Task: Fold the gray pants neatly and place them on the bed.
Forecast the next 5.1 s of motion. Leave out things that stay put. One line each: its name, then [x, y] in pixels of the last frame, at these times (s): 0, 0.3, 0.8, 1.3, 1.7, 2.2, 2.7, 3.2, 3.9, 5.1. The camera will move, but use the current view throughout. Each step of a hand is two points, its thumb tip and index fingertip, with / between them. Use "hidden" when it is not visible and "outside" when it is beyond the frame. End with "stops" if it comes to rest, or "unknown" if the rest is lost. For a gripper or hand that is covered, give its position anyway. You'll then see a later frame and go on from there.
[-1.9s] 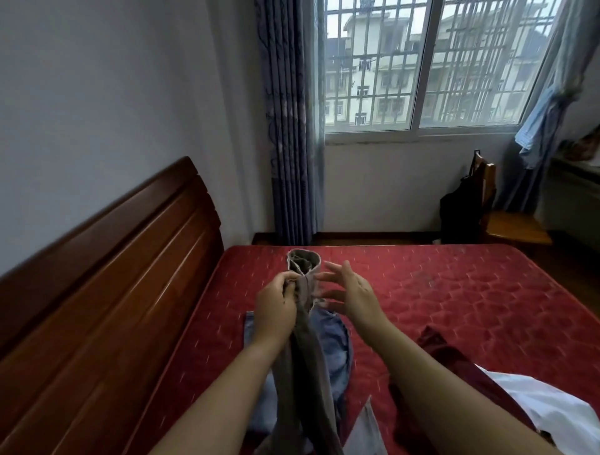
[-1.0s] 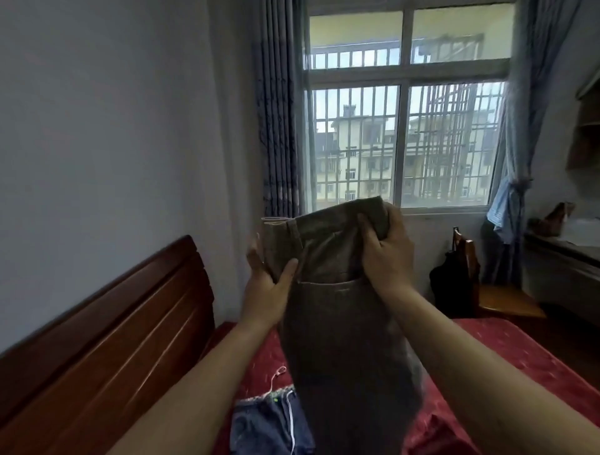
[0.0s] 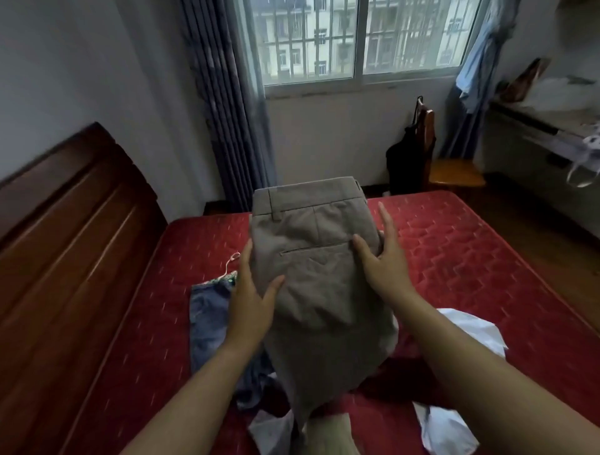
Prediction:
gray pants: [321, 296] [338, 373] [498, 451] [555, 403] [454, 385] [438, 386] [448, 383] [476, 351] [556, 350] [427, 381]
left hand: [284, 275]/[254, 236] [286, 311]/[282, 290] [475, 375]/[456, 308] [512, 312]/[488, 273] [419, 367]/[403, 347] [411, 382]/[395, 372] [426, 393]/[410, 380] [433, 340]/[423, 321] [461, 268]/[428, 245] [405, 402]/[403, 401]
right hand: [352, 235]/[377, 201] [361, 335]/[363, 315] [576, 389]/[587, 368] [584, 316]/[583, 302] [480, 365]/[482, 355] [462, 374]/[475, 360] [487, 374]/[496, 368] [512, 342]/[515, 330] [582, 258]/[581, 257] [445, 413]/[444, 394]

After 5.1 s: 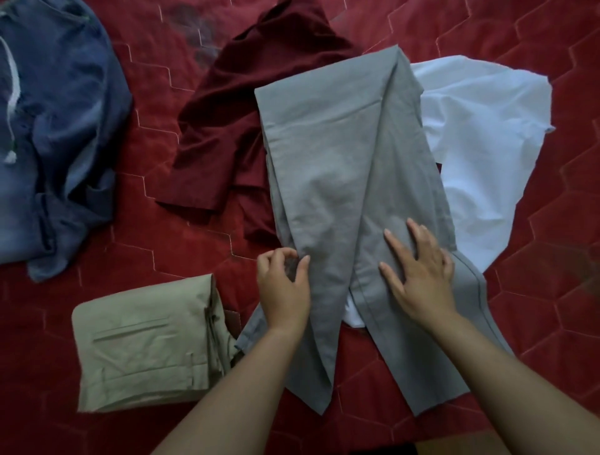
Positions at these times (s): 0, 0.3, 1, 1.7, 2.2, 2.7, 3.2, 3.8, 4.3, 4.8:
gray pants: [356, 216] [359, 219] [342, 202] [333, 193] [365, 216] [529, 258] [391, 234] [380, 192] [359, 168] [347, 155]
left hand: [306, 255]/[300, 255] [331, 288]/[324, 278] [199, 217]/[201, 220] [206, 222]/[212, 225] [296, 281]/[303, 276] [419, 322]/[377, 285] [328, 232]/[312, 223] [309, 142]/[277, 120] [290, 93]/[244, 73] [292, 99]/[247, 68]
right hand: [382, 263]/[388, 232] [389, 270]/[398, 237] [326, 225]/[332, 211] [306, 207]/[307, 207] [446, 236]/[446, 214] outside [411, 200]/[416, 184] [401, 99]/[419, 84] [381, 71]/[402, 42] [378, 82]/[405, 50]

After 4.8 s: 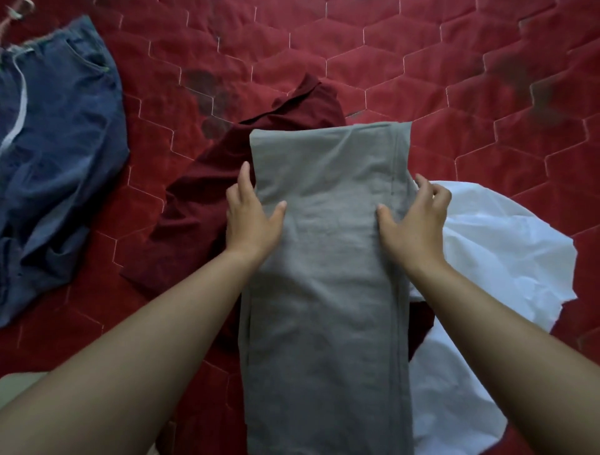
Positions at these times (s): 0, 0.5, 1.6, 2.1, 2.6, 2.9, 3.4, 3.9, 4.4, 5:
gray pants: [328, 286] [329, 288] [340, 317] outside outside outside [143, 404] [137, 409] [136, 418] [164, 397]
left hand: [284, 202]/[242, 163] [284, 269]/[232, 245] outside/[234, 352] unknown
right hand: [380, 204]/[417, 175] [365, 278]/[406, 251] [445, 438]/[489, 322] unknown

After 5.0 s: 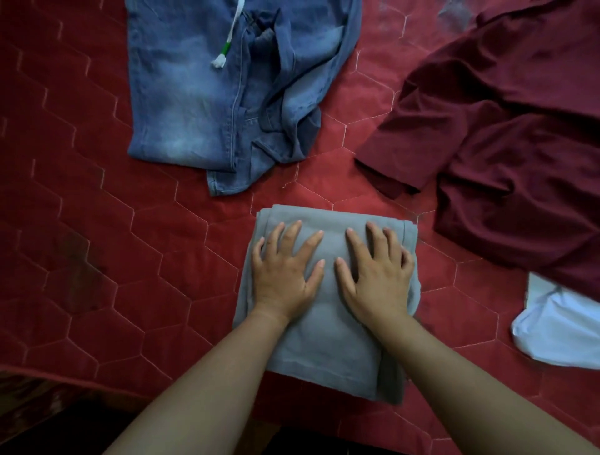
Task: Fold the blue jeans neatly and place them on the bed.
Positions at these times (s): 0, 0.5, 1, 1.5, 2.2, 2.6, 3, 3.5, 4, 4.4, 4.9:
blue jeans with white drawstring: [234, 70] [234, 70] [242, 68] [261, 105] [277, 142] [277, 142] [269, 129] [260, 134] [264, 154] [276, 158] [278, 157]
left hand: [321, 261]/[316, 235] [227, 114]/[212, 95] [219, 135]/[215, 137] [219, 67]/[211, 58] [194, 38]/[193, 33] [183, 13]/[174, 2] outside [161, 60]/[148, 48] [120, 107]/[106, 101] [150, 79]/[145, 82] [151, 81]/[146, 82]
right hand: [340, 258]/[354, 232] [279, 84]/[310, 55] [290, 147]/[286, 141] [261, 78]/[263, 67] [242, 81]/[249, 51] [245, 81]/[253, 55] [245, 80]/[252, 54] [279, 53]/[295, 40] [176, 32]/[178, 10] [205, 18]/[211, 5] [222, 7]/outside

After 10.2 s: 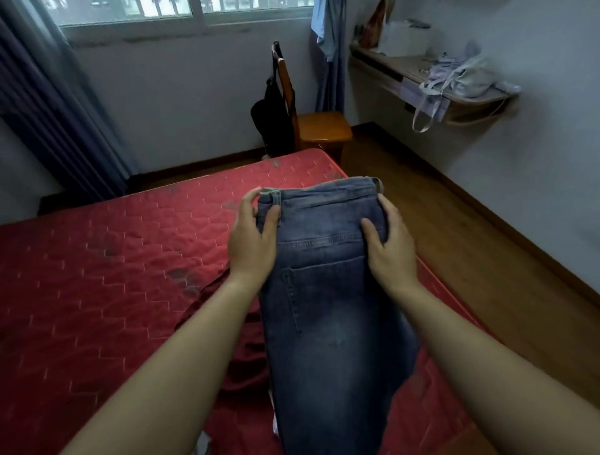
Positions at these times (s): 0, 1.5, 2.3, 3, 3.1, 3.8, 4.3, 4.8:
blue jeans with white drawstring: [330, 319] [320, 342] [324, 357] [326, 360] [326, 360] [328, 361] [330, 365] [351, 319]
left hand: [276, 206]/[262, 188] [296, 352]/[293, 345] [289, 361]/[295, 359] [294, 365]/[300, 364] [294, 362]/[301, 361] [299, 365]/[304, 361] [302, 383]/[299, 361] [313, 304]/[308, 304]
right hand: [363, 216]/[376, 192] [345, 348]/[343, 335] [357, 360]/[351, 349] [357, 362]/[355, 354] [357, 363]/[354, 353] [367, 358]/[356, 350] [359, 362]/[358, 351] [394, 286]/[385, 283]

